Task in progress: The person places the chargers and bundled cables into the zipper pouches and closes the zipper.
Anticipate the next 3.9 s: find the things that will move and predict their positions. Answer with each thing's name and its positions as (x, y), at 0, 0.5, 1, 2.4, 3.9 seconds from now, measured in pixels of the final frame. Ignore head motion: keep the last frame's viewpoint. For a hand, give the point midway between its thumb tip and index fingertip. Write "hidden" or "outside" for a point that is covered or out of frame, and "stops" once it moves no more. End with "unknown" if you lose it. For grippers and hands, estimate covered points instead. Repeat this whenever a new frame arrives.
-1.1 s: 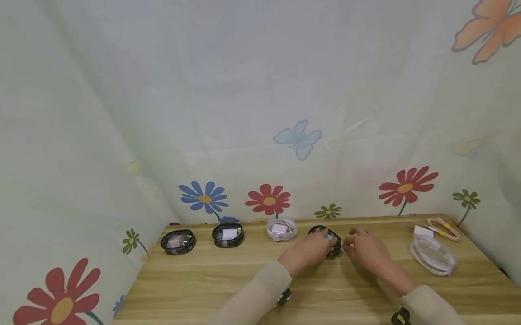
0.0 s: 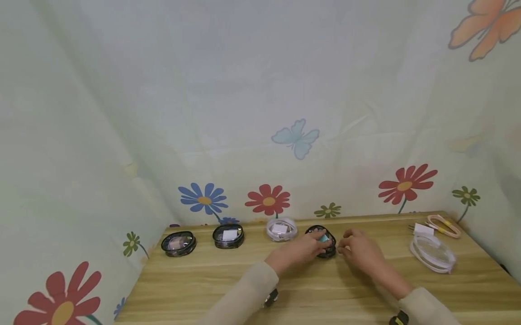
black-trimmed clear zipper pouch with teal charger: (321, 241) (322, 241) (322, 241) (322, 232) (321, 227)
left hand: (321, 244) (323, 241) (319, 244) (327, 236) (329, 231)
right hand: (331, 248) (329, 251) (325, 253) (341, 242) (355, 247)

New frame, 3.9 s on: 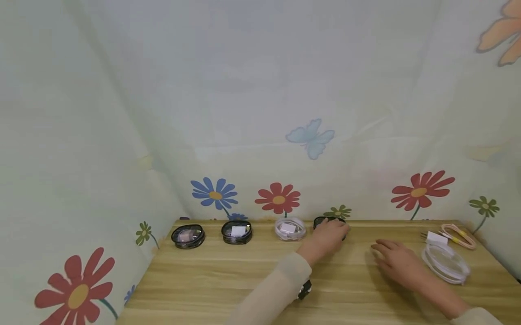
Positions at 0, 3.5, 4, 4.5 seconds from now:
white-trimmed clear zipper pouch: (445, 263) (402, 260) (398, 254) (390, 253)
left hand: (338, 233) (385, 257) (400, 251) (401, 257)

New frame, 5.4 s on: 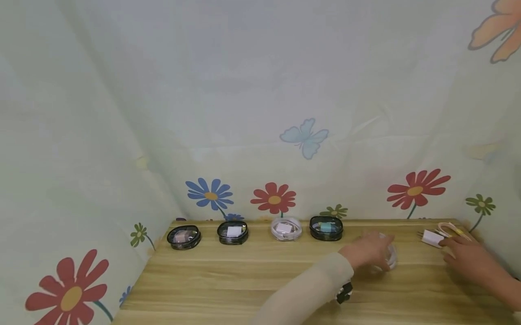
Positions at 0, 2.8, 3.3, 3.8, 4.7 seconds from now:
bundled pink cable with yellow tie: (454, 233) hidden hidden (445, 221) (406, 243)

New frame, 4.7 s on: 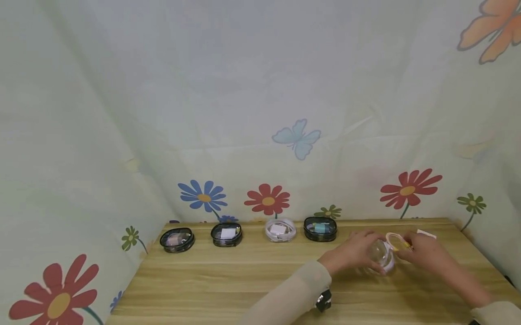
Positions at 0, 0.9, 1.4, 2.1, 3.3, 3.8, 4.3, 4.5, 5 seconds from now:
bundled pink cable with yellow tie: (399, 243) (397, 253) (396, 252) (394, 243) hidden (385, 259) stops
left hand: (378, 254) (374, 249) (375, 250) (374, 250) (371, 252) (370, 251) stops
right hand: (389, 248) (392, 255) (389, 253) (383, 245) (374, 256) (377, 257) (376, 257) (378, 260) (380, 261)

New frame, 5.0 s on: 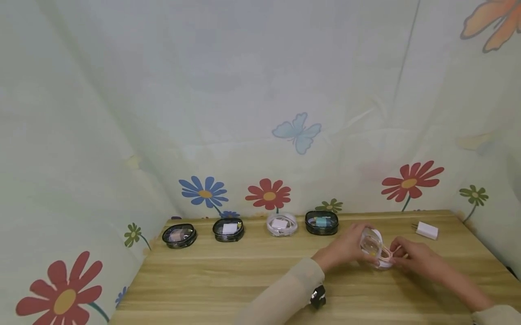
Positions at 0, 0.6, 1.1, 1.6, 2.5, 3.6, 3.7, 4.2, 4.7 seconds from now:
bundled pink cable with yellow tie: (383, 253) (384, 254) (376, 251) (373, 249) (379, 252) stops
white wall charger: (427, 230) (427, 230) (427, 230) (427, 230) hidden hidden (423, 229) (421, 229) (412, 237)
right hand: (382, 254) (380, 254) (376, 263) (373, 263) (399, 233) unknown

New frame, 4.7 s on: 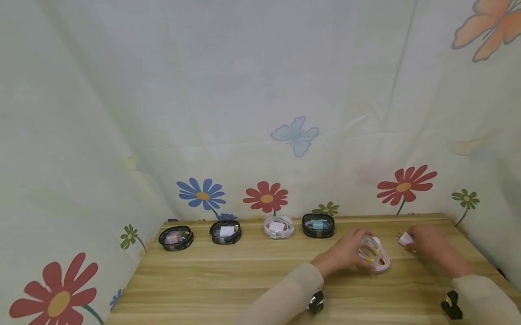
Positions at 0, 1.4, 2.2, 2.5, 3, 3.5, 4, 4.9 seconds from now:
white wall charger: (406, 239) (383, 248) (372, 249) (371, 250) (372, 251) (374, 252) (374, 253) (378, 255)
right hand: (400, 240) (371, 249) (367, 249) (366, 249) (369, 250) (379, 244) (375, 256) (380, 254)

